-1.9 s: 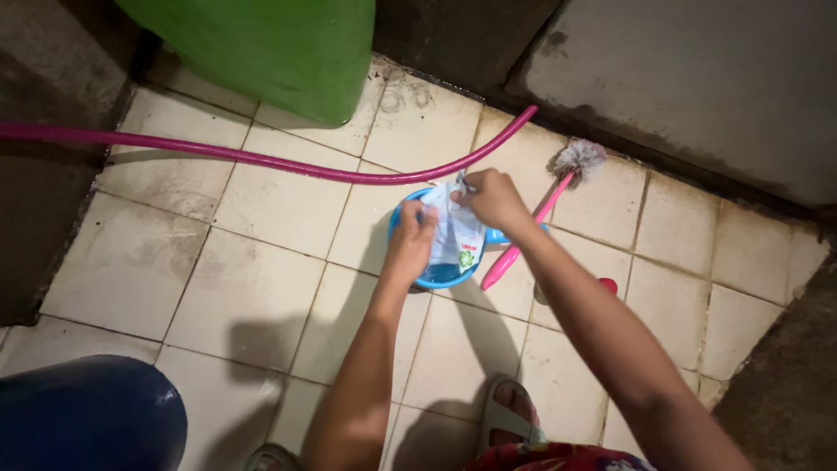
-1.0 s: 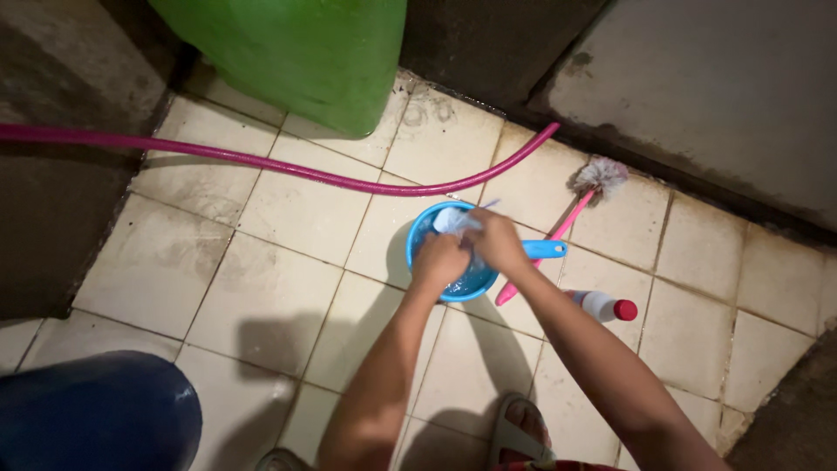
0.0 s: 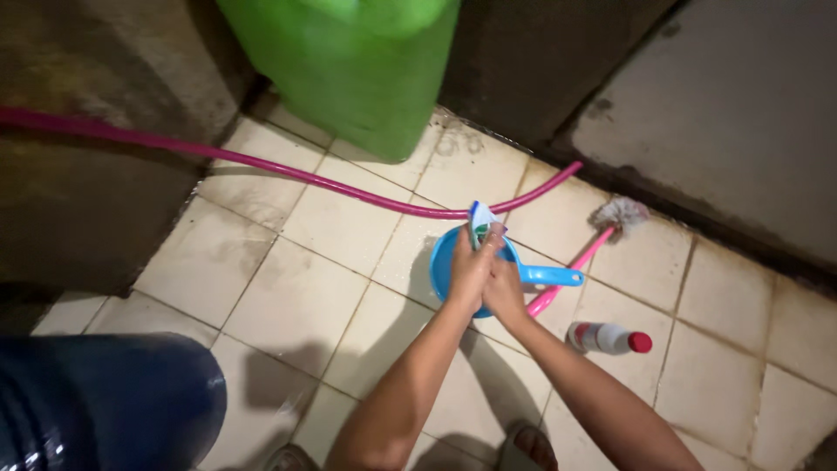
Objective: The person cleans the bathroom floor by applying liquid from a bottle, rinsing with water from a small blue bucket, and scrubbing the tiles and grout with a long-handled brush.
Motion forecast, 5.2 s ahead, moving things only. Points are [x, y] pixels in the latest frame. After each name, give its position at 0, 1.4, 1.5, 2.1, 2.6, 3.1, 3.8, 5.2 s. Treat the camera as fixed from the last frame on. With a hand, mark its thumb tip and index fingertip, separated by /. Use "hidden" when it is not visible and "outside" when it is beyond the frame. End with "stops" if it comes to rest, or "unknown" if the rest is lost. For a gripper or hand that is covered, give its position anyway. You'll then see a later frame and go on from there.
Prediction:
white plastic refill pouch: [483, 228] [323, 264] stops
white cleaner bottle: [603, 338] [603, 338] [603, 338] [614, 354] [579, 339] [571, 342] [780, 330] [716, 326]
red bottle cap: [640, 341] [640, 341] [640, 341] [660, 357] [666, 336] [663, 336] [710, 452] [675, 422]
left hand: [481, 230]/[482, 220] [407, 256]/[388, 223] [429, 246]/[440, 231] [591, 393]/[584, 331] [555, 363]/[559, 330] [546, 366]/[548, 332] [694, 344]/[697, 305] [673, 318]/[669, 316]
right hand: [475, 267]/[475, 265] [567, 325]/[568, 320] [607, 348]/[617, 346] [624, 346]/[646, 373] [592, 348]/[610, 334] [575, 343]/[594, 328] [643, 442]/[650, 438] [606, 421]/[612, 416]

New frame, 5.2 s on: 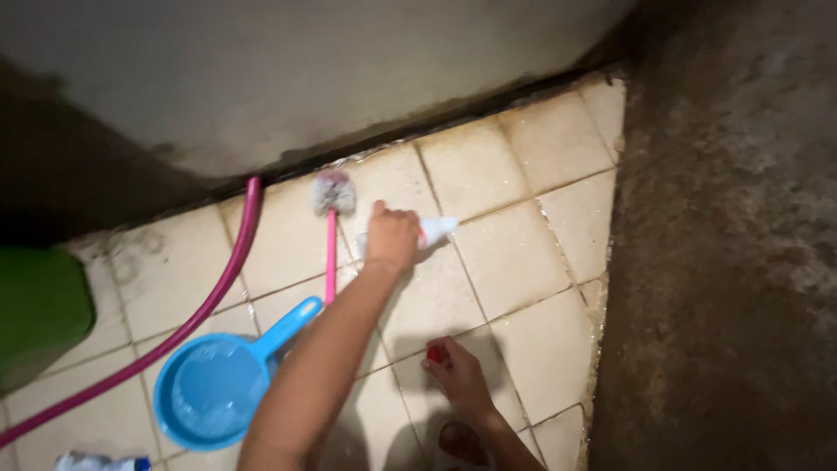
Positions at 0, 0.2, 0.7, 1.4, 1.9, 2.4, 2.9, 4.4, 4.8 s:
blue plastic water dipper: [213, 391] [213, 391] [213, 391] [213, 391] [213, 391] [190, 406] [228, 384] [481, 408] [481, 408]
white cleaner bottle: [411, 235] [456, 233] [475, 177] [266, 380] [54, 465] [93, 450] [89, 446] [108, 431] [108, 431]
red bottle cap: [435, 353] [423, 365] [448, 362] outside outside outside outside hidden outside
left hand: [408, 228]/[406, 227] [466, 228]/[462, 224] [481, 183]/[472, 176] [282, 419]/[279, 362] outside/[63, 439] [131, 455]/[83, 431] [111, 457]/[53, 439] [478, 304]/[472, 286] [445, 392]/[440, 388]
right hand: [425, 363]/[431, 349] [415, 371]/[419, 356] [435, 364]/[438, 356] [303, 408]/[278, 391] [36, 446]/[112, 420] [203, 391]/[220, 358] [283, 373]/[304, 382] [553, 300]/[548, 298] [352, 298]/[367, 293]

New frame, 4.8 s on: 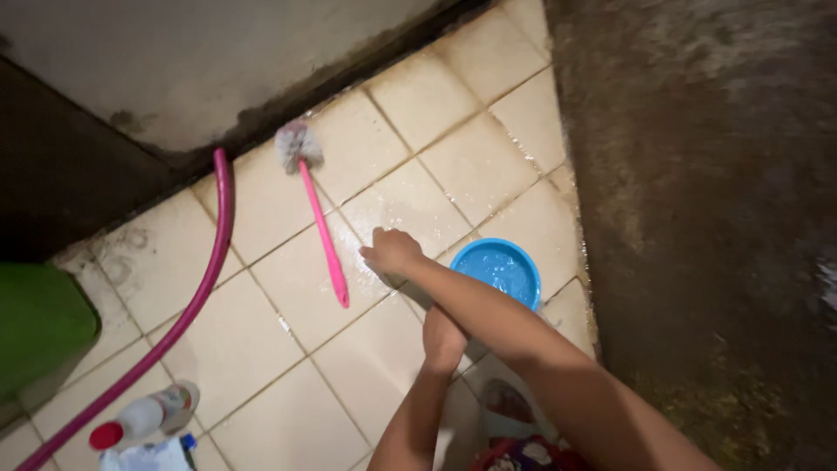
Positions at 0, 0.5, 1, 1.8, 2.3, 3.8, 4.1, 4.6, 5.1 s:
blue plastic water dipper: [496, 277] [424, 335] [374, 339] [364, 304] stops
pink long-handled scrub brush: [318, 216] [318, 216] [447, 236] [540, 170] [554, 124] [547, 60] [558, 53] [549, 42] [521, 121]
left hand: [467, 300]/[462, 303] [387, 338]/[382, 320] [342, 309]/[335, 309] [377, 271]/[364, 247] [411, 283]/[394, 270] [363, 236]/[347, 210] [414, 212]/[411, 188] [397, 236]/[398, 209] [337, 291]/[325, 249]
right hand: [364, 245]/[377, 240] [330, 262]/[350, 261] [464, 276]/[469, 282] [552, 202]/[554, 212] [558, 160]/[560, 169] [554, 100]/[561, 103] [551, 96]/[558, 97] [541, 88]/[553, 89] [538, 167]/[550, 166]

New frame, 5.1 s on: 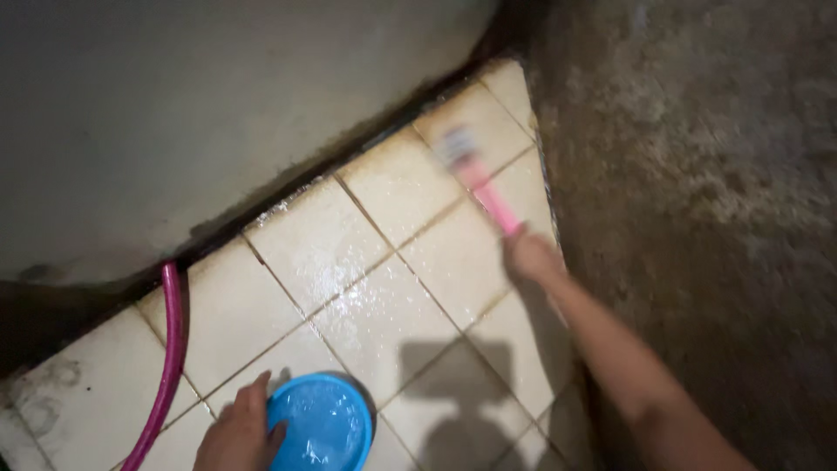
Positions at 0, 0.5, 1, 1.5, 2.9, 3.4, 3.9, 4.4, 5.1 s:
blue plastic water dipper: [315, 428] [315, 407] [250, 442] [197, 438] [215, 404] [208, 407] stops
pink long-handled scrub brush: [490, 203] [459, 252] [431, 200] [392, 239] [514, 353] [514, 355] [499, 327] [488, 287] [506, 248]
left hand: [283, 423]/[267, 369] [297, 451]/[307, 441] outside outside [197, 447]/[194, 426] [286, 437]/[277, 392] [357, 393]/[380, 370] [335, 402]/[348, 386] [360, 360]/[369, 344]
right hand: [509, 245]/[522, 242] [482, 288]/[497, 287] [442, 252]/[460, 246] [412, 284]/[433, 280] [532, 415]/[549, 401] [533, 406]/[541, 400] [520, 368]/[532, 369] [497, 337]/[512, 335] [519, 287]/[529, 296]

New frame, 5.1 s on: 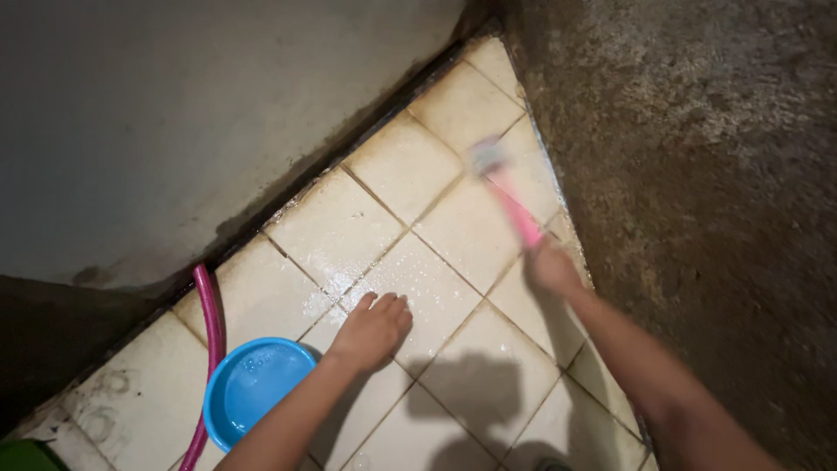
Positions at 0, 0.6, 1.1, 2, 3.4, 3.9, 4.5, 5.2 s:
pink long-handled scrub brush: [515, 212] [557, 210] [511, 191] [484, 76] [449, 143] [495, 141] [488, 164] [517, 124]
left hand: [397, 328]/[403, 313] [387, 320]/[396, 298] [409, 216]/[409, 189] [442, 162]/[442, 147] [441, 177]/[421, 189] [490, 185]/[479, 169] [486, 204]/[465, 203] [521, 146]/[521, 154]
right hand: [534, 246]/[545, 254] [557, 242]/[571, 242] [542, 230]/[542, 235] [480, 127]/[477, 140] [515, 184]/[499, 191] [541, 213]/[530, 212] [568, 196]/[549, 199] [508, 142]/[495, 148]

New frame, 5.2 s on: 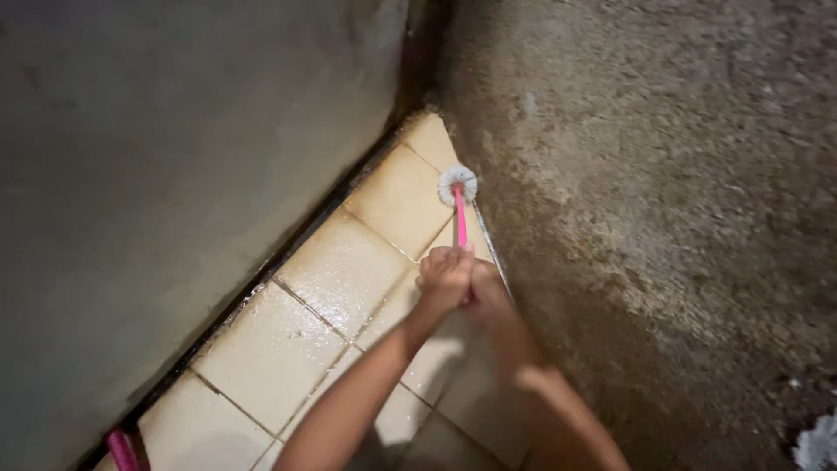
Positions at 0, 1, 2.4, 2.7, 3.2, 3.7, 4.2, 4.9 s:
pink long-handled scrub brush: [462, 233] [439, 150] [429, 238] [398, 309] [470, 282] [436, 346] [418, 387] [420, 321]
left hand: [468, 255]/[471, 258] [353, 342]/[354, 330] [338, 425]/[334, 408] [295, 469]/[290, 450] outside [348, 351]/[352, 352] [251, 468]/[253, 448] outside
right hand: [454, 254]/[441, 264] [444, 189]/[442, 206] [462, 271]/[471, 269] [447, 332]/[456, 320] [486, 318]/[499, 314] [467, 387]/[474, 390] [472, 440]/[484, 427] [451, 358]/[469, 346]

